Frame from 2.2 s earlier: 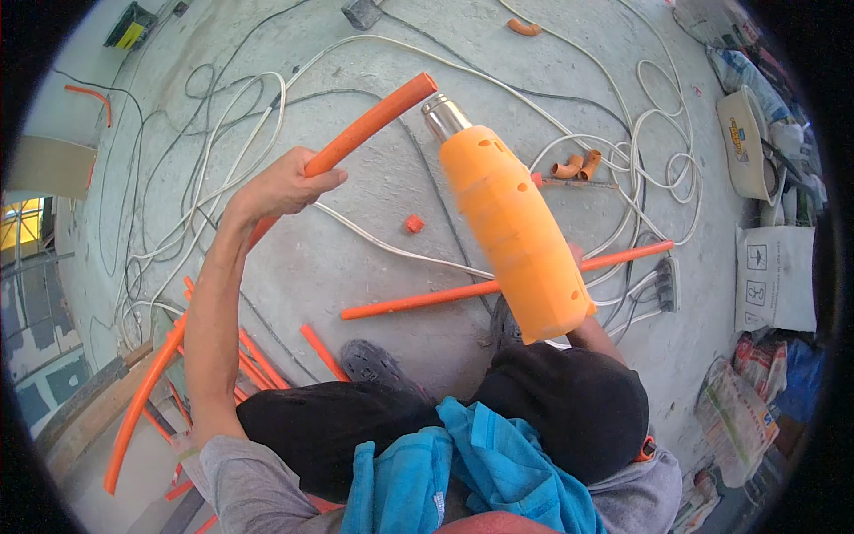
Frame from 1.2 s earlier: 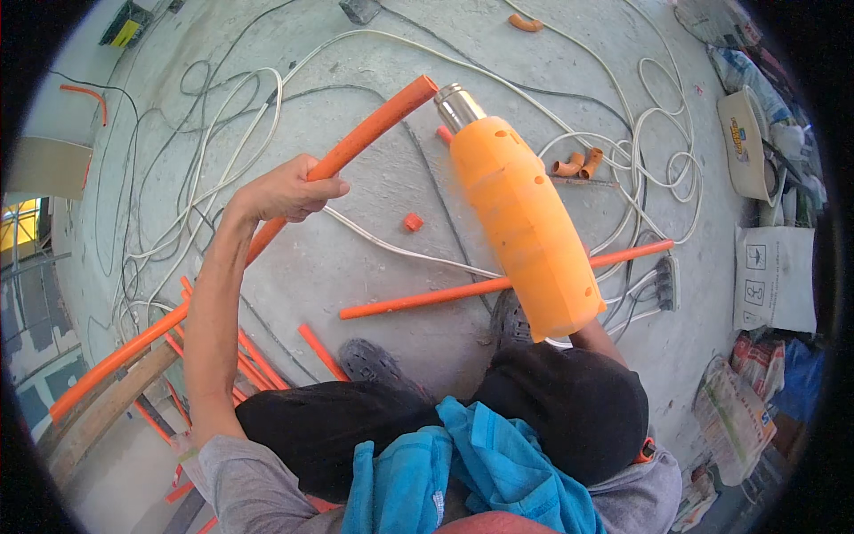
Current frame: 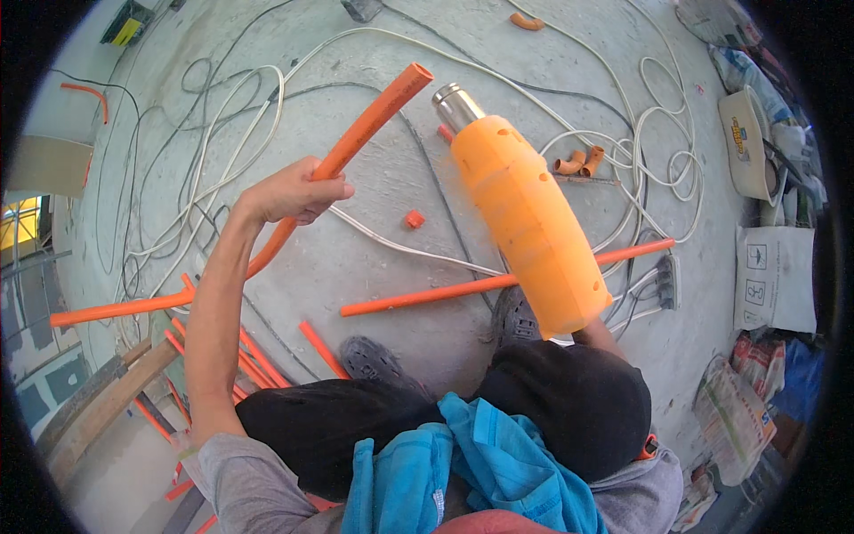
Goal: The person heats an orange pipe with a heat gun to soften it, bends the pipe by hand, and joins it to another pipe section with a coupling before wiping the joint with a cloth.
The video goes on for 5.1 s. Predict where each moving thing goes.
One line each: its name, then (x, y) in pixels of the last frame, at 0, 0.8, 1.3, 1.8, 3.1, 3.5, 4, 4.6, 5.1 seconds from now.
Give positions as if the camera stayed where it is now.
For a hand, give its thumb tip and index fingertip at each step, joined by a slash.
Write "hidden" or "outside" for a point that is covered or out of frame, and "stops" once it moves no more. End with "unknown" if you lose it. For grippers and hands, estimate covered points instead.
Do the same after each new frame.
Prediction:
bent orange pipe: (267, 252) (266, 255) (266, 255) (266, 257) (259, 269) (276, 279) (267, 300) (233, 247) (221, 249)
yellow heat gun: (526, 222) (512, 227) (510, 231) (506, 232) (519, 166) (495, 120) (413, 104) (416, 124) (416, 124)
straight orange pipe: (496, 282) (496, 282) (496, 282) (496, 282) (496, 282) (496, 282) (496, 282) (552, 278) (515, 307)
left hand: (356, 194)/(321, 192) (353, 196)/(317, 194) (354, 198)/(316, 197) (351, 195)/(315, 193) (325, 202)/(291, 208) (341, 232)/(315, 233) (334, 258)/(312, 263) (317, 227)/(313, 224) (307, 206)/(304, 200)
right hand: (506, 251)/(516, 217) (504, 253)/(513, 220) (505, 253)/(513, 220) (504, 251)/(513, 218) (526, 228)/(521, 199) (507, 162)/(499, 135) (433, 143)/(437, 107) (411, 309)/(405, 296) (402, 339)/(376, 301)

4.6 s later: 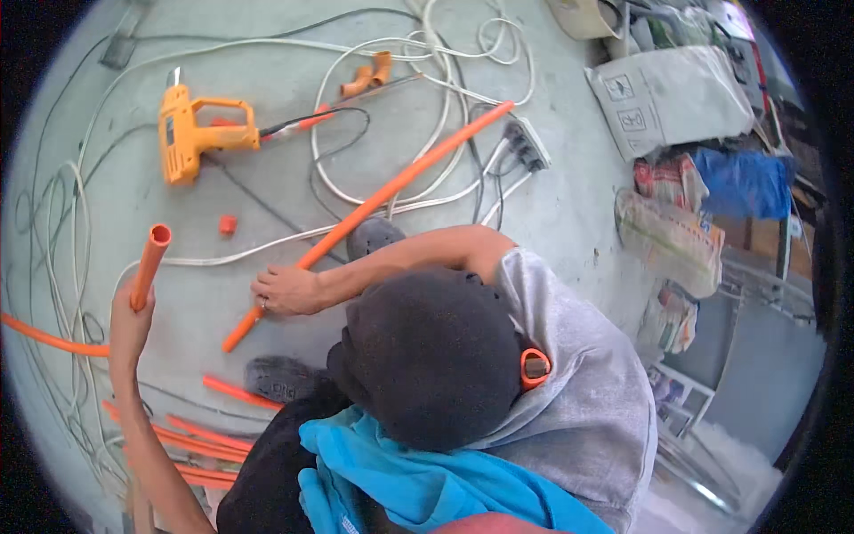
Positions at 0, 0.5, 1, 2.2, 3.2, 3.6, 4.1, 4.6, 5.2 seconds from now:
bent orange pipe: (101, 351) (103, 359) (132, 367) (123, 366) (117, 341) (113, 352) (121, 345) (110, 362) (107, 356)
straight orange pipe: (378, 200) (288, 262) (181, 211) (261, 231) (270, 235) (281, 241) (278, 237) (310, 257) (311, 253)
left hand: (149, 287)/(147, 285) (140, 272)/(136, 267) (157, 304)/(148, 312) (133, 339)/(142, 334) (127, 312)/(140, 315) (121, 322)/(133, 322) (126, 316)/(138, 319) (116, 332)/(130, 331) (114, 328)/(129, 329)
right hand: (277, 306)/(265, 297) (255, 344)/(214, 324) (185, 243)/(139, 217) (262, 254)/(226, 234) (273, 255)/(243, 233) (276, 262)/(251, 241) (268, 259)/(237, 236) (260, 264)/(265, 269) (265, 245)/(260, 260)

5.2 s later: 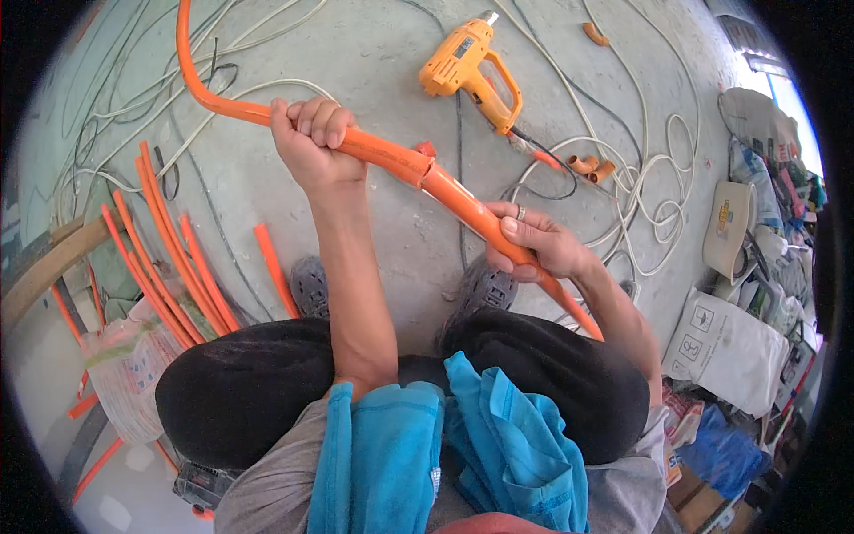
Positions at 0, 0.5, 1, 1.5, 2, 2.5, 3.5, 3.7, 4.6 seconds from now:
bent orange pipe: (239, 109) (242, 110) (235, 119) (232, 124) (214, 116) (191, 105) (196, 75) (197, 70) (214, 65)
straight orange pipe: (518, 254) (496, 218) (499, 202) (519, 192) (500, 207) (495, 224) (500, 244) (503, 249) (490, 225)
left hand: (275, 102)/(293, 120) (278, 102)/(295, 116) (273, 107)/(290, 119) (271, 108)/(288, 120) (254, 108)/(274, 120) (241, 104)/(265, 125) (248, 96)/(274, 116) (251, 93)/(276, 117) (274, 73)/(301, 97)
right hand: (508, 216)/(467, 213) (494, 231)/(481, 184) (498, 217)/(481, 172) (515, 207)/(483, 166) (495, 226)/(480, 174) (493, 242)/(478, 189) (497, 239)/(464, 219) (499, 236)/(464, 228) (485, 234)/(471, 194)

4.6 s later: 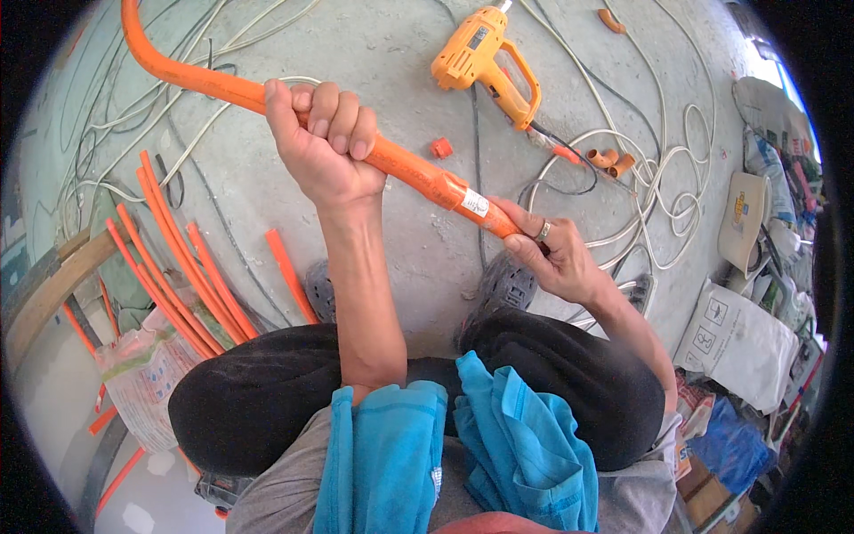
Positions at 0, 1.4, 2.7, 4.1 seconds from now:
bent orange pipe: (203, 80) (199, 57) (209, 62) (258, 95)
straight orange pipe: (514, 235) (503, 248) (493, 231) (497, 219)
left hand: (272, 83)/(306, 108) (260, 86)/(296, 114) (276, 87)/(294, 129) (334, 95)/(340, 123)
right hand: (509, 244)/(493, 201) (506, 255)/(475, 224) (491, 251)/(480, 199) (498, 224)/(485, 203)

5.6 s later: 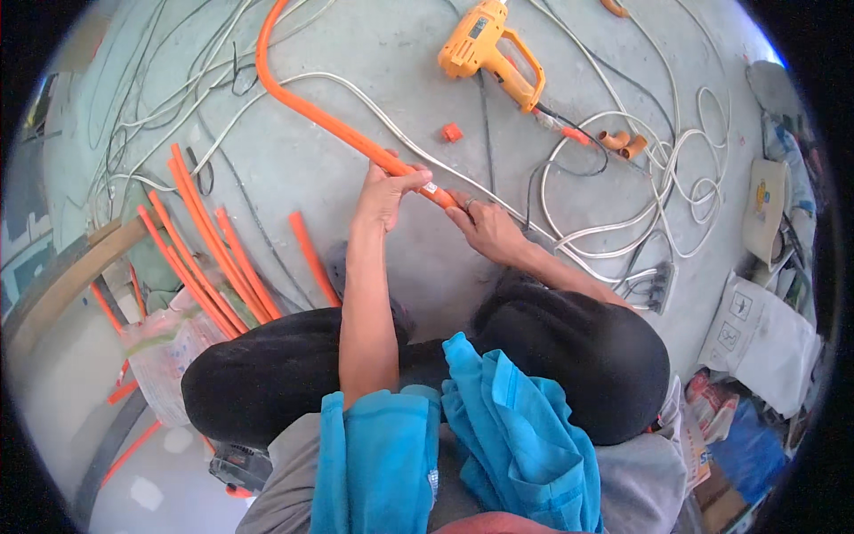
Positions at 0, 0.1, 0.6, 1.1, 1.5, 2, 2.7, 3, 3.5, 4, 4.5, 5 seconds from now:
bent orange pipe: (296, 103) (298, 96) (284, 96) (275, 81) (293, 87) (294, 86) (286, 48) outside hidden hidden hidden hidden
straight orange pipe: (450, 203) (451, 200) (436, 190) (432, 185) (437, 188) (463, 207) (496, 182) (530, 120) hidden outside outside hidden
left hand: (425, 173)/(397, 152) (416, 163)/(397, 149) (330, 114)/(352, 130) (322, 104)/(348, 127) (334, 107)/(359, 129) (336, 106)/(359, 129) (349, 59)/(365, 89) outside unknown
right hand: (452, 211)/(451, 191) (455, 209)/(454, 189) (419, 188)/(431, 174) (421, 181)/(425, 177) (427, 180)/(427, 182) (446, 207)/(457, 182) (496, 192)/(497, 170) (531, 137)/(531, 107) unknown

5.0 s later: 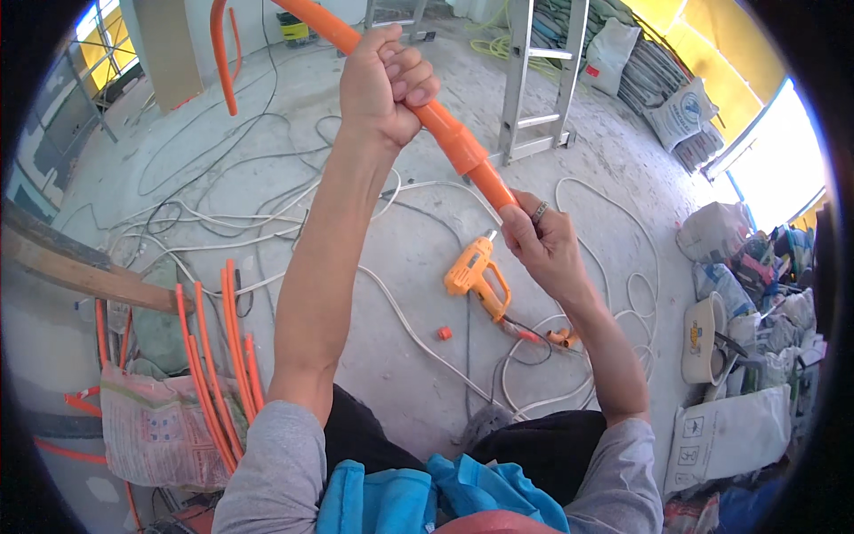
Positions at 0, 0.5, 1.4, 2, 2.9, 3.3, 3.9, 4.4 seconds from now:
bent orange pipe: (304, 9) (326, 20) (367, 34) (373, 47) (328, 4) (326, 1) (333, 14) (338, 25)
straight orange pipe: (504, 202) (508, 200) (541, 252) (545, 273) (553, 282) (488, 190) (512, 225) (492, 207)
left hand: (397, 26)/(378, 58) (410, 28)/(386, 61) (420, 36)/(410, 68) (419, 37)/(411, 68) (425, 44)/(403, 74) stops
right hand: (508, 208)/(495, 201) (501, 206)/(506, 180) (492, 166)/(469, 167) (466, 182)/(480, 169) (463, 193)/(500, 134) (461, 181)/(484, 140) (498, 176)/(503, 159) (483, 176)/(484, 168)

